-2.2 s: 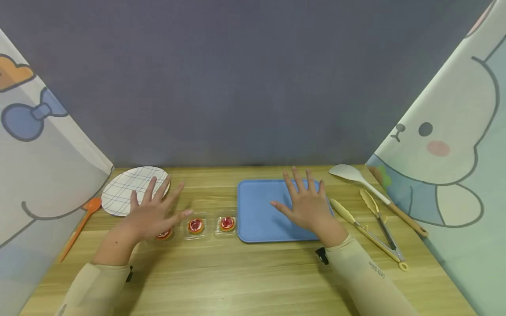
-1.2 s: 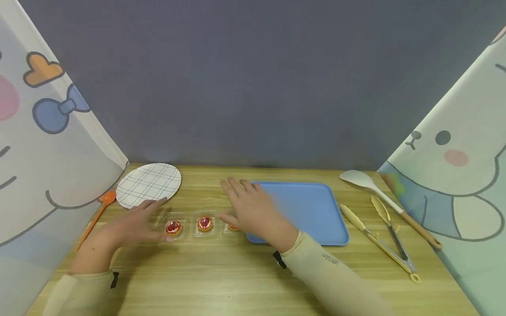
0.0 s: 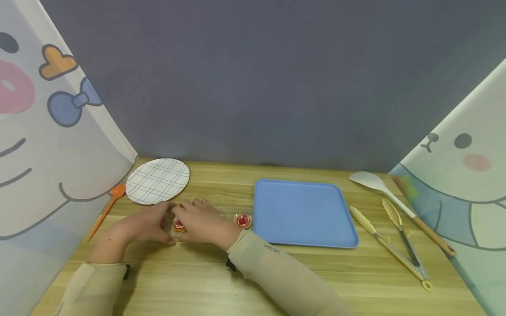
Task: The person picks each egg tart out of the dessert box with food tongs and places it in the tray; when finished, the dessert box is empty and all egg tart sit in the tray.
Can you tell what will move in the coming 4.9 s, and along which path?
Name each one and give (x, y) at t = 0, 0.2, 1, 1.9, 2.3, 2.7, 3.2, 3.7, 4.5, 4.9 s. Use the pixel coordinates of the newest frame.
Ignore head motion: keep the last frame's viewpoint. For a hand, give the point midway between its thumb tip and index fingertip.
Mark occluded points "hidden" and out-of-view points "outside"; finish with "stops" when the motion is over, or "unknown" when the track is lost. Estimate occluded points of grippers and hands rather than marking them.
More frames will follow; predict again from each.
clear plastic dome lid: (180, 225) (180, 225) (180, 225) (181, 224) (182, 228) (182, 254) (185, 255) (189, 266) (187, 277) (189, 274)
right hand: (168, 230) (169, 229) (171, 229) (174, 229) (178, 236) (169, 260) (172, 255) (177, 254) (176, 259) (181, 251)

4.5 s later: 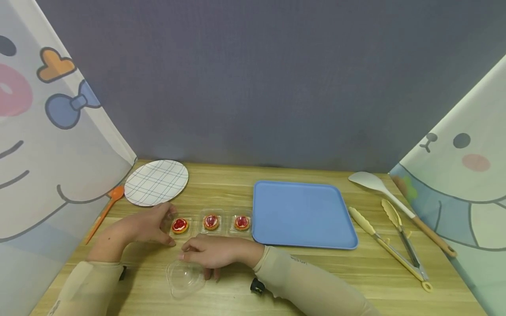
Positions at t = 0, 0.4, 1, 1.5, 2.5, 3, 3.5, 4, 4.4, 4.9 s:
left hand: (169, 234) (168, 235) (181, 219) (197, 223) (201, 232) stops
right hand: (174, 261) (179, 252) (194, 231) (201, 218) (203, 230) (203, 231) (203, 231) (202, 227) (202, 222) (207, 224)

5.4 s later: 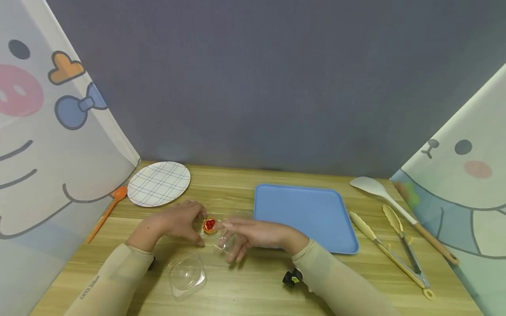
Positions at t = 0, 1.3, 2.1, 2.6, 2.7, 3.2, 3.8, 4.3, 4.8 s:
clear plastic dome lid: (226, 241) (222, 267) stops
left hand: (200, 235) (200, 234) (207, 222) (223, 217) (225, 219) (232, 229) stops
right hand: (216, 232) (220, 255) (234, 219) (238, 212) (238, 216) (234, 230) (235, 228) (235, 228) (237, 223)

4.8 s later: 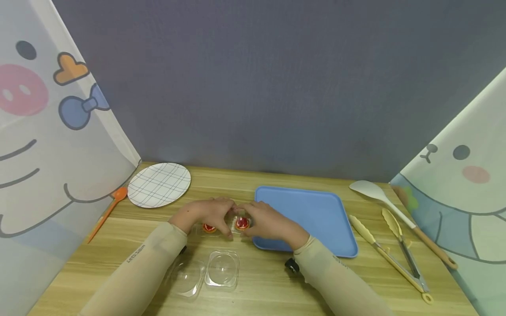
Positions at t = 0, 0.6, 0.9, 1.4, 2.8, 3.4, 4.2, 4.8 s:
clear plastic dome lid: (242, 222) (243, 218) (243, 217) (243, 215) (176, 274) (159, 266) (146, 276) (146, 277)
left hand: (232, 230) (232, 229) (232, 230) (231, 229) (222, 219) (186, 214) (170, 225) (171, 231)
right hand: (237, 225) (239, 220) (239, 218) (240, 216) (176, 270) (149, 260) (143, 268) (153, 256)

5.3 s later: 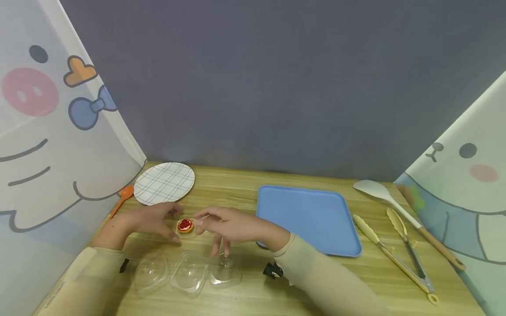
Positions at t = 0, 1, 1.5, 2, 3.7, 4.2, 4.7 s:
right hand: (189, 225) (283, 204) (334, 204) (390, 215) (408, 250) (407, 249) (410, 243)

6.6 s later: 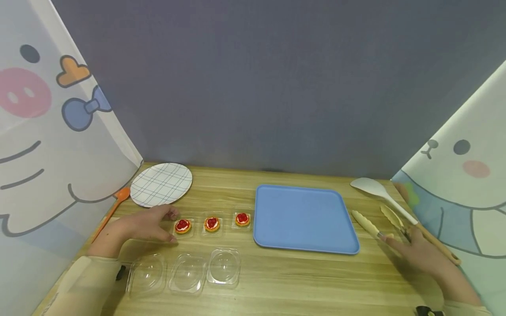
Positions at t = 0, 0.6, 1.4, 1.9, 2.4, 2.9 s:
yellow food tongs: (399, 242) (399, 234) (362, 210) (324, 198) (299, 194) (278, 191)
right hand: (406, 233) (408, 229) (368, 202) (324, 193) (299, 192) (275, 190)

